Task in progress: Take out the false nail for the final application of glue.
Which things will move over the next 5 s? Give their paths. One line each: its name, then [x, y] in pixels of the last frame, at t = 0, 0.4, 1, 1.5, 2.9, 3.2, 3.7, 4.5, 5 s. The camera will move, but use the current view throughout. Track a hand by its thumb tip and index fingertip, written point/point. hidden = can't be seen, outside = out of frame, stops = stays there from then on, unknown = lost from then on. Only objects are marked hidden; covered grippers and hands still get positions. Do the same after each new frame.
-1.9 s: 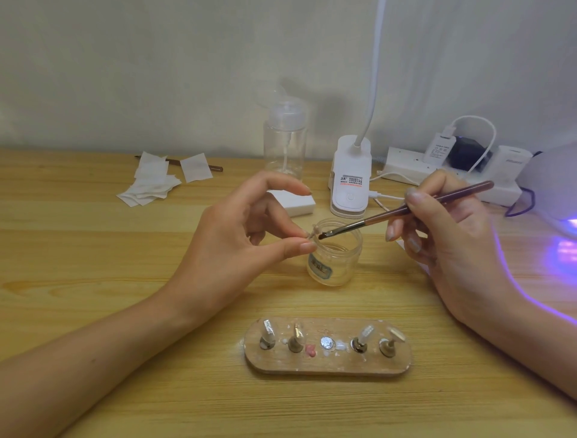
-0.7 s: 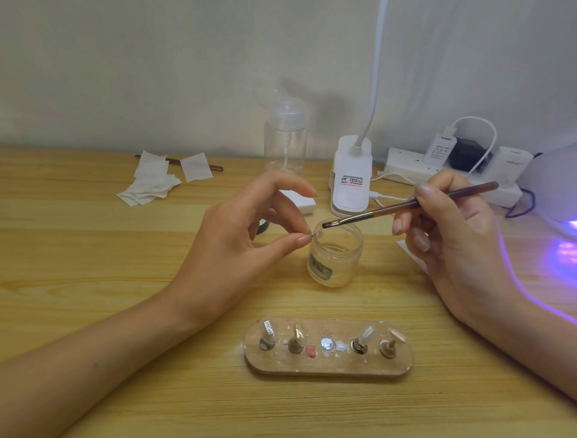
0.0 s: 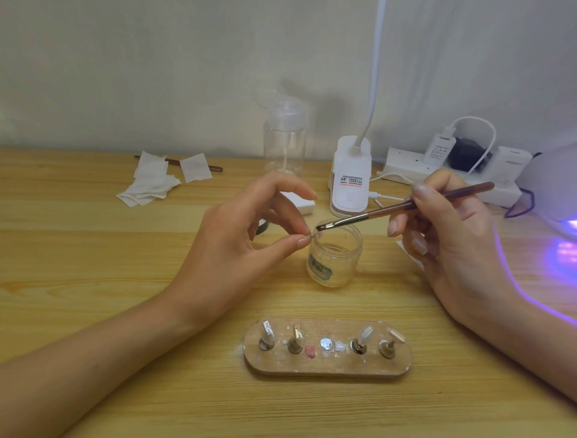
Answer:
brown-handled nail brush: [406, 207] [404, 209] [409, 209] [414, 208] [441, 199] [429, 204] [427, 205] stops
clear false nail on metal peg: [315, 233] [316, 235] [316, 234] [316, 235] [399, 363] [355, 354] [334, 343] [326, 343] [326, 343]
left hand: [313, 236]/[312, 198] [313, 234]/[313, 191] [315, 233]/[315, 186] [320, 238]/[312, 187] [400, 345]/[459, 190] [360, 341]/[406, 227] [339, 335]/[378, 234] [351, 346]/[397, 233] [367, 345]/[412, 266]
right hand: [416, 182]/[429, 203] [414, 183]/[427, 206] [412, 185]/[427, 206] [415, 184]/[432, 206] [427, 186]/[438, 203] [429, 182]/[443, 205] stops

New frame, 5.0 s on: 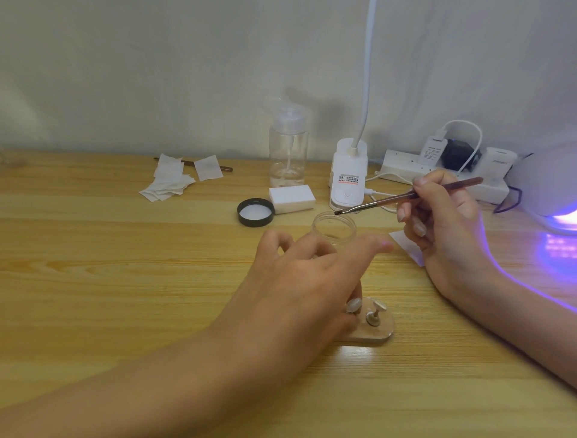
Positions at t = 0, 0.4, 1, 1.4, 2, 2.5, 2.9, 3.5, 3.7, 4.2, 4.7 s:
brown-handled nail brush: [409, 196] [409, 196] [407, 194] [402, 196] [387, 199] [391, 198] [385, 202] [391, 201] stops
clear false nail on metal peg: [352, 307] [331, 259] [304, 195] [305, 216] [312, 224] stops
left hand: [354, 313]/[392, 245] [370, 273]/[405, 237] [312, 204]/[297, 155] [311, 220]/[296, 158] [307, 227]/[303, 178] [310, 226]/[300, 184] [311, 225]/[301, 185] [313, 224]/[302, 186] [313, 225]/[302, 186] [314, 225]/[305, 187] [312, 226]/[307, 189]
right hand: [414, 177]/[423, 195] [416, 174]/[426, 195] [419, 177]/[422, 189] [409, 178]/[417, 192] [398, 179]/[404, 196] [398, 175]/[410, 196] [395, 179]/[406, 198] stops

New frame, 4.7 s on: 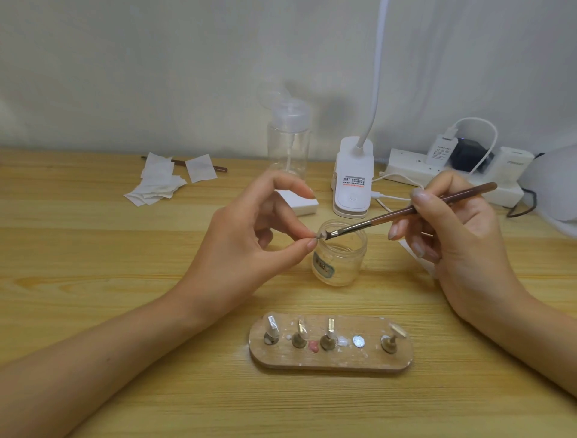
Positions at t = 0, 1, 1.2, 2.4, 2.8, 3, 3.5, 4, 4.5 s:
right hand: [414, 185]/[430, 205] [416, 185]/[429, 204] [423, 182]/[437, 201] [418, 182]/[431, 203] [416, 183]/[430, 204] [422, 179]/[434, 201] [423, 182]/[435, 203] [419, 183]/[428, 204] [423, 178]/[434, 204]

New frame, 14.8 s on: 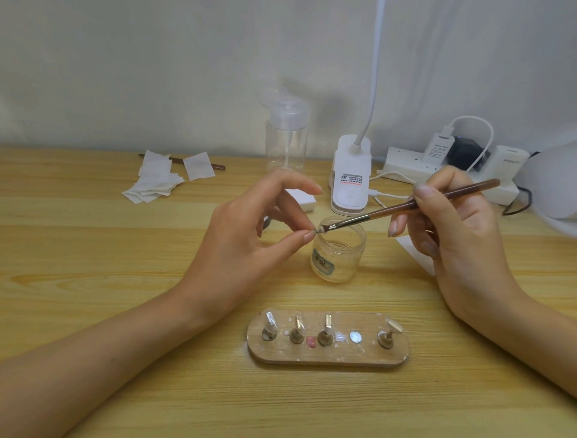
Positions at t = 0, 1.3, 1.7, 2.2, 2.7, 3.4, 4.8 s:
brown-handled nail brush: [411, 205] [412, 205] [429, 197] [430, 200] [431, 197] [429, 196] [406, 207]
clear false nail on metal peg: [319, 229] [321, 231] [348, 191] [365, 330] [361, 330] [356, 330] [356, 330]
clear false nail on metal peg: [388, 336] [388, 336] [388, 336] [388, 336] [391, 326] [326, 198] [318, 231]
left hand: [315, 232]/[317, 193] [316, 230]/[317, 188] [363, 202]/[358, 90] [365, 324]/[443, 250] [406, 319]/[462, 255] [339, 204]/[327, 147] [317, 227]/[316, 167]
right hand: [418, 179]/[429, 202] [418, 181]/[430, 201] [442, 177]/[448, 193] [443, 177]/[447, 195] [444, 178]/[451, 196] [442, 175]/[452, 194] [414, 182]/[426, 204]

